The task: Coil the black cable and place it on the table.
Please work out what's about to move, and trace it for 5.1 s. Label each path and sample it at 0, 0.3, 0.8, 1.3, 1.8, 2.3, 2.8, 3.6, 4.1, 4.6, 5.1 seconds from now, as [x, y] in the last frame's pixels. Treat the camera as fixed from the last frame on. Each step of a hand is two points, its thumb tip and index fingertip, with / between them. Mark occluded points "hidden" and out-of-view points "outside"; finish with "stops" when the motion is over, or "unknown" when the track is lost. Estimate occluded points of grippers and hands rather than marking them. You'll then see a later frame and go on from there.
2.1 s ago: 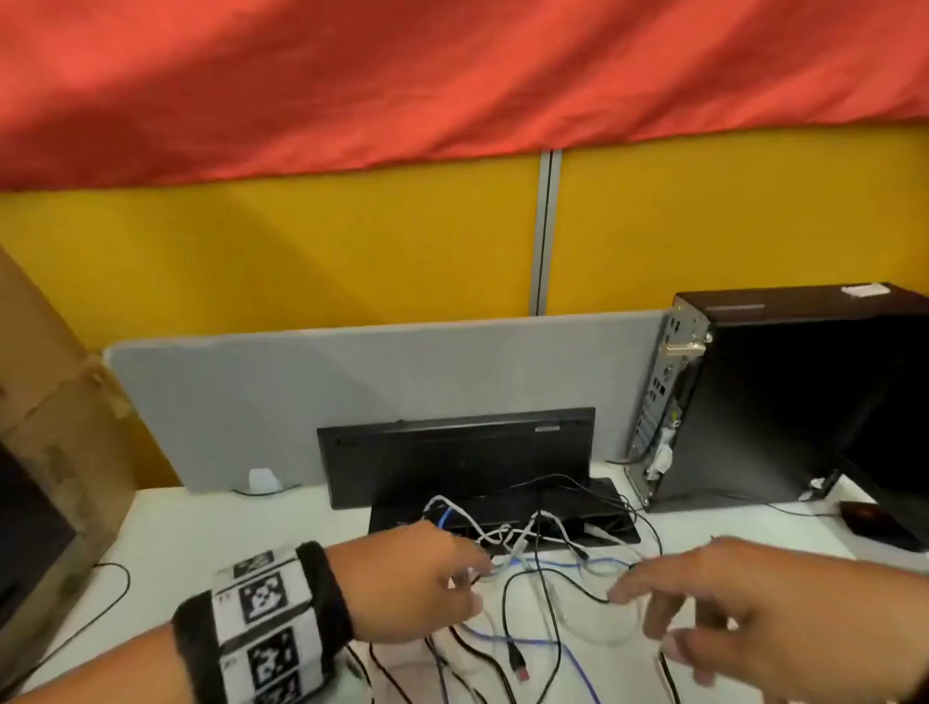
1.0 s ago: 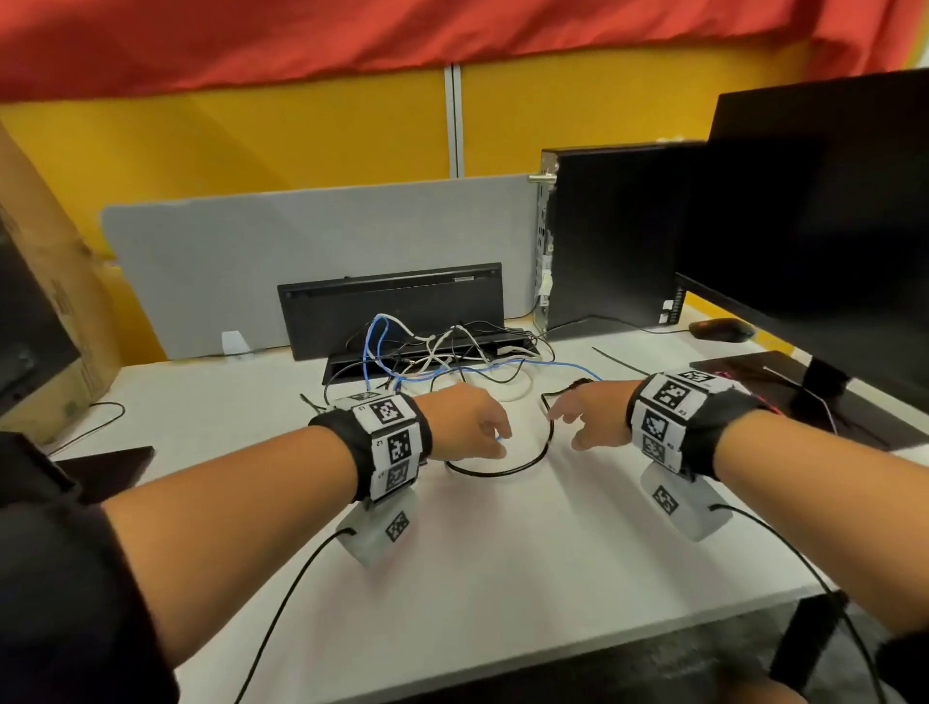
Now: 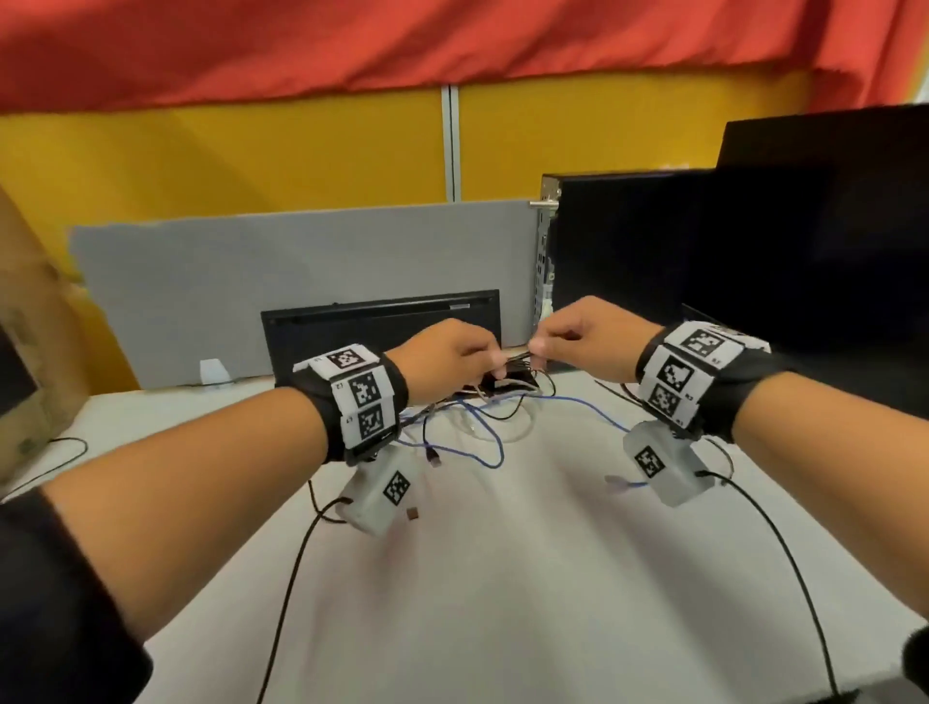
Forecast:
thick black HDMI cable: [518, 354] [504, 294] [478, 271] [474, 265] [462, 336] [437, 262] [464, 236] [474, 231] [451, 313] [388, 343] [458, 367]
left hand: [503, 353]/[502, 377] [444, 299]/[440, 328] [322, 285]/[324, 307] [292, 257]/[297, 282] [310, 245]/[316, 270] [398, 248]/[401, 274] [387, 256]/[394, 279] [322, 301]/[333, 312] [367, 250]/[407, 248] [385, 342]/[386, 287] [433, 399]/[488, 348]
right hand: [525, 343]/[530, 369] [557, 261]/[560, 287] [615, 226]/[609, 253] [647, 230]/[643, 259] [611, 294]/[598, 303] [436, 253]/[431, 280] [513, 189]/[499, 216] [596, 188]/[580, 213] [541, 387]/[534, 408] [438, 397]/[481, 426] [473, 293]/[485, 334]

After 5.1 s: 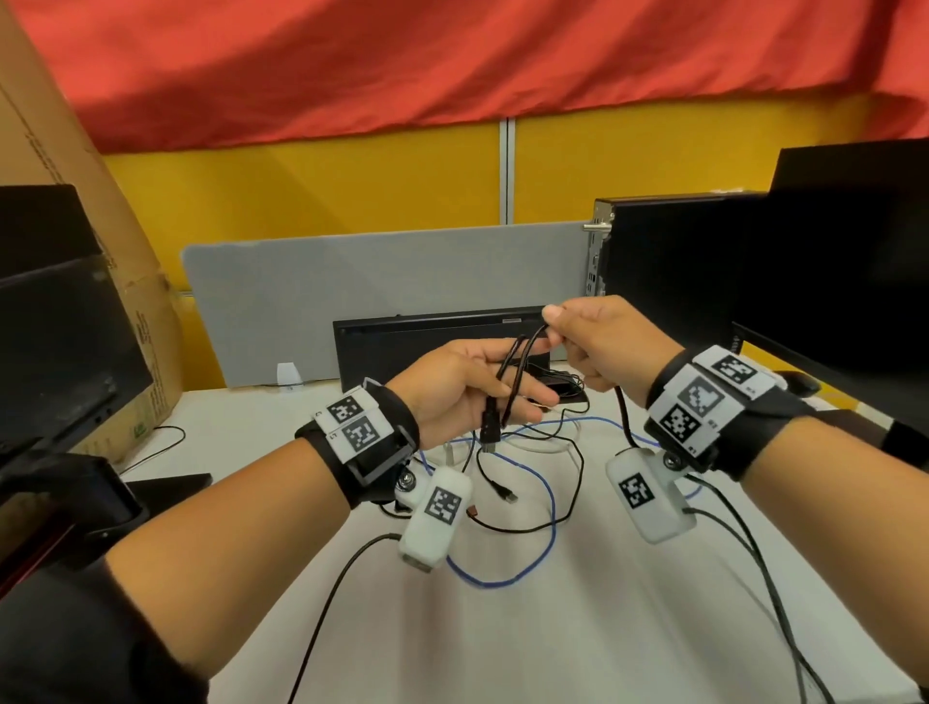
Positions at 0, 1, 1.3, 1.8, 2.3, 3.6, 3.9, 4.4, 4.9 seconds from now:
thick black HDMI cable: [514, 375] [486, 371] [480, 369] [493, 386] [500, 372] [505, 371] [514, 352] [515, 357] [520, 364]
left hand: [505, 398]/[554, 355] [487, 315]/[514, 317] [487, 322]/[498, 311] [506, 362]/[536, 365] [512, 348]/[555, 357] [524, 329]/[534, 361] [511, 329]/[539, 360] [514, 328]/[516, 369] [512, 324]/[505, 373]
right hand: [543, 305]/[554, 341] [503, 412]/[497, 430] [504, 424]/[510, 451] [511, 349]/[529, 361] [539, 316]/[527, 351] [541, 340]/[533, 351] [559, 328]/[536, 316] [522, 367]/[498, 291] [534, 344]/[506, 307]

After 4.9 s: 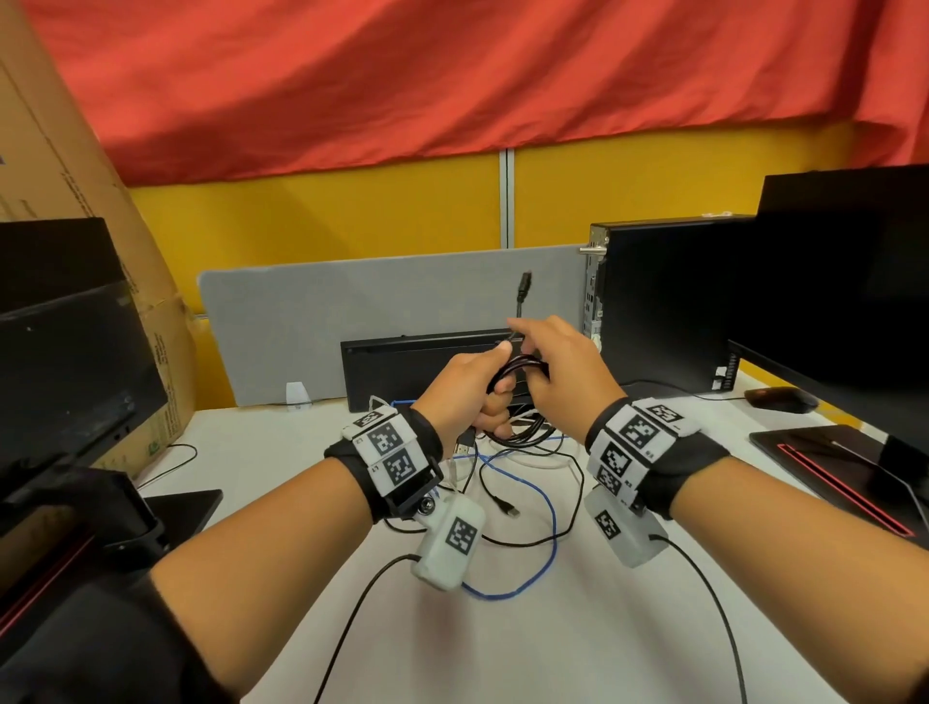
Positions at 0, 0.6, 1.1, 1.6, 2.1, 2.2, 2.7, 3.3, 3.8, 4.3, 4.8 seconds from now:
thick black HDMI cable: [518, 380] [514, 400] [509, 399] [478, 387] [489, 385] [495, 381] [499, 366] [513, 375] [508, 379] [497, 364] [490, 372]
left hand: [510, 343]/[504, 389] [499, 334]/[505, 377] [509, 356]/[510, 383] [466, 341]/[465, 369] [478, 340]/[478, 366] [481, 336]/[481, 367] [471, 319]/[483, 347] [500, 352]/[511, 356] [489, 358]/[503, 357] [471, 346]/[488, 348] [462, 312]/[468, 347]
right hand: [531, 362]/[505, 327] [501, 391]/[509, 363] [514, 337]/[501, 370] [551, 358]/[522, 339] [528, 355]/[521, 354] [540, 350]/[533, 351] [521, 343]/[502, 349] [520, 363]/[516, 361] [525, 357]/[507, 357] [504, 368]/[486, 357] [512, 375]/[513, 388]

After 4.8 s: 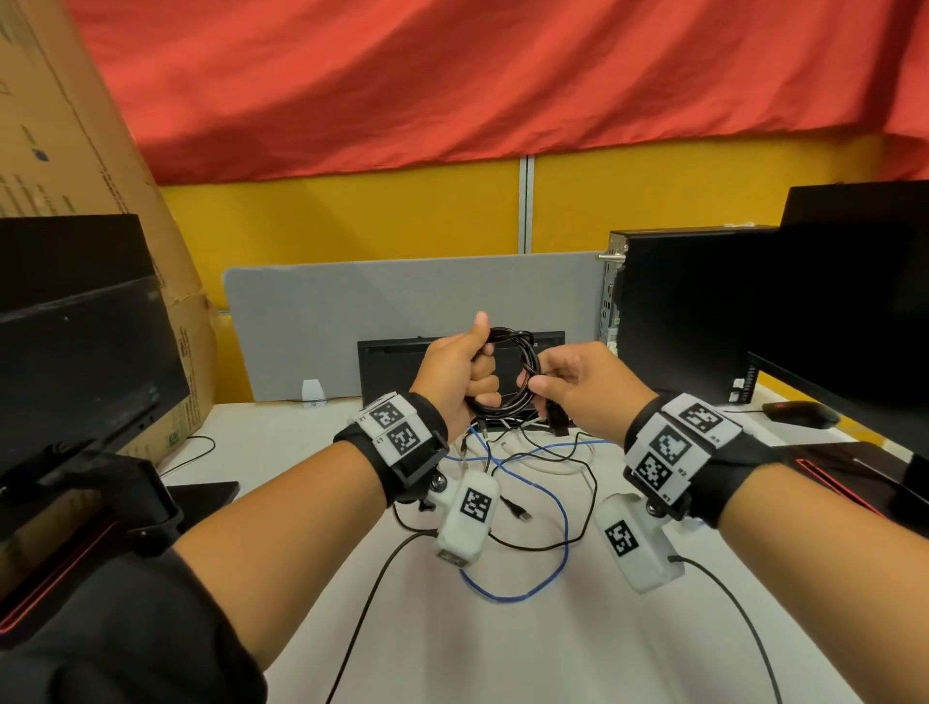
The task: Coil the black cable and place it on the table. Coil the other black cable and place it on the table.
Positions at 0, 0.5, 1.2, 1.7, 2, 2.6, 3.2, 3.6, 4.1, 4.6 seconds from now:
thick black HDMI cable: [509, 375] [513, 381] [437, 464] [346, 561] stops
thin black USB cable: hidden hidden [407, 525] [407, 525] [407, 525] [469, 511] [479, 345] [506, 312] [531, 299] [536, 343]
left hand: [483, 314]/[488, 350] [488, 348]/[506, 356] [415, 443]/[421, 437] [326, 539]/[332, 535] [339, 531]/[334, 525] [445, 540]/[443, 522] [476, 342]/[477, 345] [489, 306]/[487, 318] [436, 305]/[443, 318] [489, 302]/[489, 316]
right hand: [531, 378]/[531, 391] [535, 380]/[534, 387] [464, 454]/[461, 456] [422, 521]/[431, 523] [441, 520]/[443, 522] [487, 540]/[479, 543] [494, 379]/[496, 357] [525, 299]/[521, 316] [630, 281]/[626, 295] [598, 345]/[579, 338]

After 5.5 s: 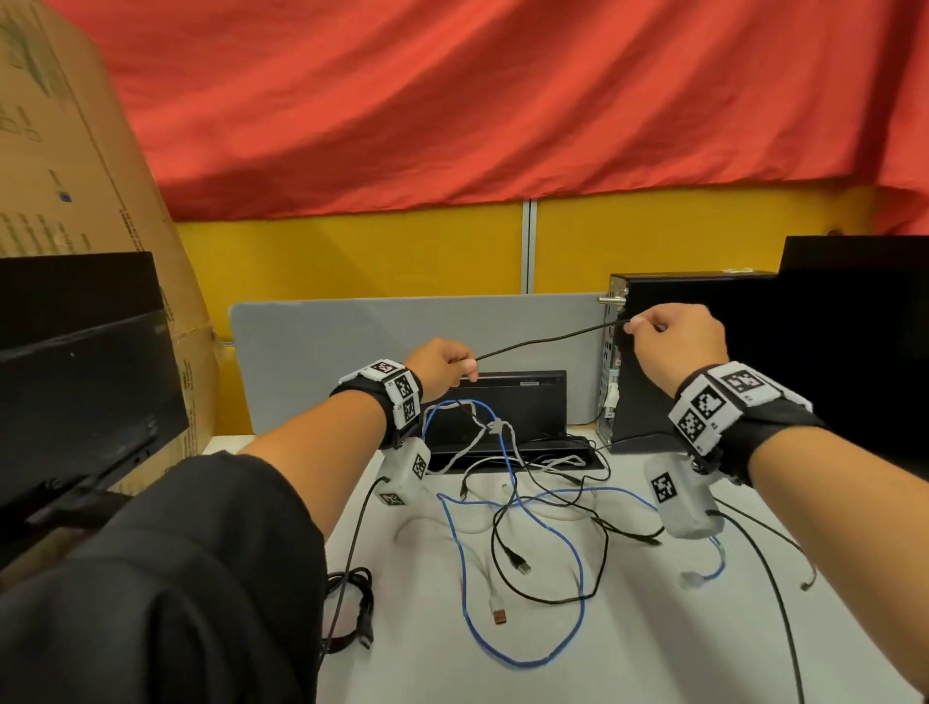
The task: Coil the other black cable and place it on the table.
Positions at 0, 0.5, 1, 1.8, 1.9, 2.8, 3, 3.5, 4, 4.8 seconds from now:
thin black USB cable: [549, 340] [544, 306] [532, 324] [548, 311] [546, 315] [529, 343] [533, 343] [546, 351] [544, 358] [539, 360]
left hand: [472, 361]/[474, 379] [434, 321]/[452, 332] [404, 331]/[415, 349] [479, 325]/[478, 345] [456, 331]/[456, 350] [528, 341]/[518, 360] [487, 339]/[482, 357] [447, 351]/[444, 372] [404, 359]/[401, 380] [431, 297]/[456, 296]
right hand: [640, 317]/[629, 331] [656, 322]/[643, 332] [662, 319]/[647, 331] [621, 290]/[617, 306] [653, 291]/[645, 306] [526, 333]/[528, 341] [582, 333]/[581, 349] [654, 341]/[650, 354] [689, 348]/[685, 360] [666, 448]/[662, 467]

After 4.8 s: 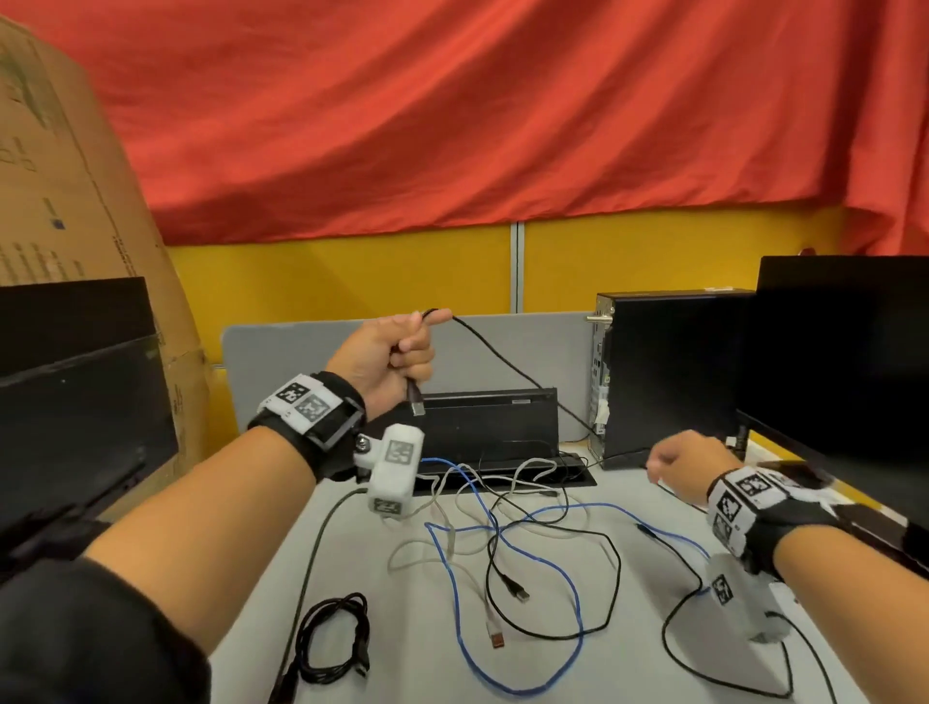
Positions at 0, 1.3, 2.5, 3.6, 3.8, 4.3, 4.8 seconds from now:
thin black USB cable: [530, 380] [540, 457] [505, 469] [476, 445] [475, 449] [502, 458] [497, 440]
left hand: [424, 321]/[449, 319] [533, 490]/[578, 462] [524, 467]/[552, 453] [483, 400]/[509, 409] [490, 424]/[498, 423] [516, 430]/[559, 446] [501, 403]/[518, 395]
right hand: [656, 463]/[653, 483] [606, 381]/[604, 410] [515, 424]/[537, 451] [498, 486]/[515, 535] [507, 481]/[520, 515] [531, 401]/[547, 435] [528, 468]/[532, 505]

